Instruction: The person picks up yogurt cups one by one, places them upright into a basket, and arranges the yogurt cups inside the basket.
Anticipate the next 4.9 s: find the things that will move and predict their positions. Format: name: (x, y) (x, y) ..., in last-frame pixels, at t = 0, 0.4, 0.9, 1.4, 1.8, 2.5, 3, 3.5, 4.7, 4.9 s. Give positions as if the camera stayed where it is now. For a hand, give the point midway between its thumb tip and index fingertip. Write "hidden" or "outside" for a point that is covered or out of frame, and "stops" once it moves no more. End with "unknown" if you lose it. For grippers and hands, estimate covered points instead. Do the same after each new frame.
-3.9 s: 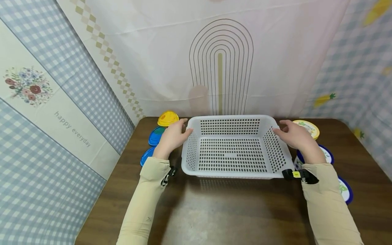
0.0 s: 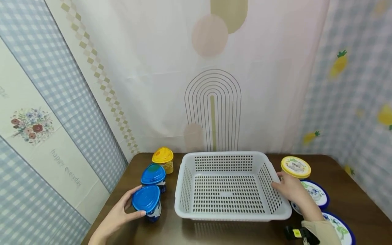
blue-lidded yogurt cup: (148, 203) (146, 202) (147, 203) (148, 202) (148, 201) (149, 195) (157, 172) (176, 155) (199, 156) (200, 159)
left hand: (145, 197) (145, 197) (145, 196) (146, 196) (146, 197) (143, 191) (150, 167) (171, 149) (199, 149) (201, 152)

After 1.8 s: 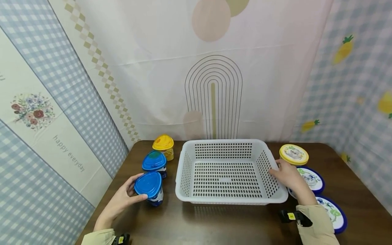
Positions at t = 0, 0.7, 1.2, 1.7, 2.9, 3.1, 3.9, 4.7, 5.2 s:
blue-lidded yogurt cup: (149, 189) (150, 183) (157, 161) (176, 144) (200, 146) (200, 148) (202, 152) stops
left hand: (147, 184) (145, 179) (151, 156) (171, 138) (199, 138) (201, 141) (202, 146) (203, 148) (202, 149)

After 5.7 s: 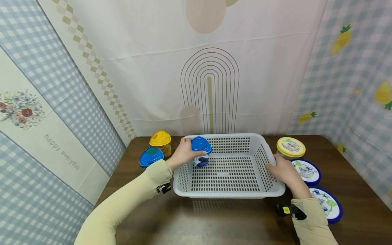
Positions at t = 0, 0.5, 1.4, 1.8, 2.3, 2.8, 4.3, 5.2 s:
left hand: (199, 145) (200, 146) (195, 130) (187, 124) (165, 129) (148, 136) (146, 157) (150, 158)

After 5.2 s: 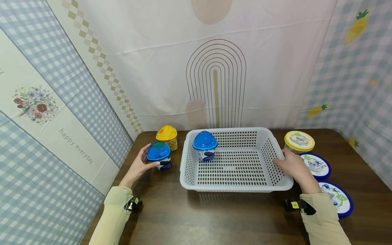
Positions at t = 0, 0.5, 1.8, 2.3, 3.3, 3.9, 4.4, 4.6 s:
blue-lidded yogurt cup with green sticker: (160, 155) (160, 155) (156, 141) (174, 128) (213, 125) (227, 130) (234, 133) (236, 134)
left hand: (156, 153) (156, 153) (152, 139) (169, 124) (207, 119) (223, 124) (230, 126) (232, 128)

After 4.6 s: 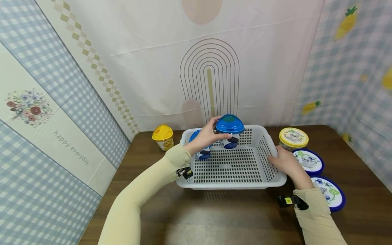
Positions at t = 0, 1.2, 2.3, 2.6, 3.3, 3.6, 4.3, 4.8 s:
blue-lidded yogurt cup with green sticker: (230, 130) (230, 138) (231, 141) (231, 141) (230, 144) (229, 144) (228, 144) (226, 143)
left hand: (227, 125) (229, 132) (230, 136) (230, 135) (230, 138) (230, 138) (228, 139) (225, 139)

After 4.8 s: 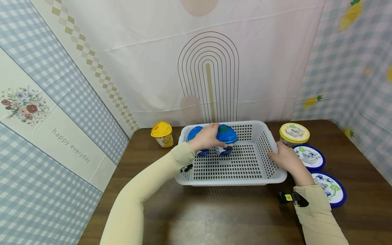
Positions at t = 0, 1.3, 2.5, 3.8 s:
left hand: (225, 134) (214, 114) (150, 104) (158, 127)

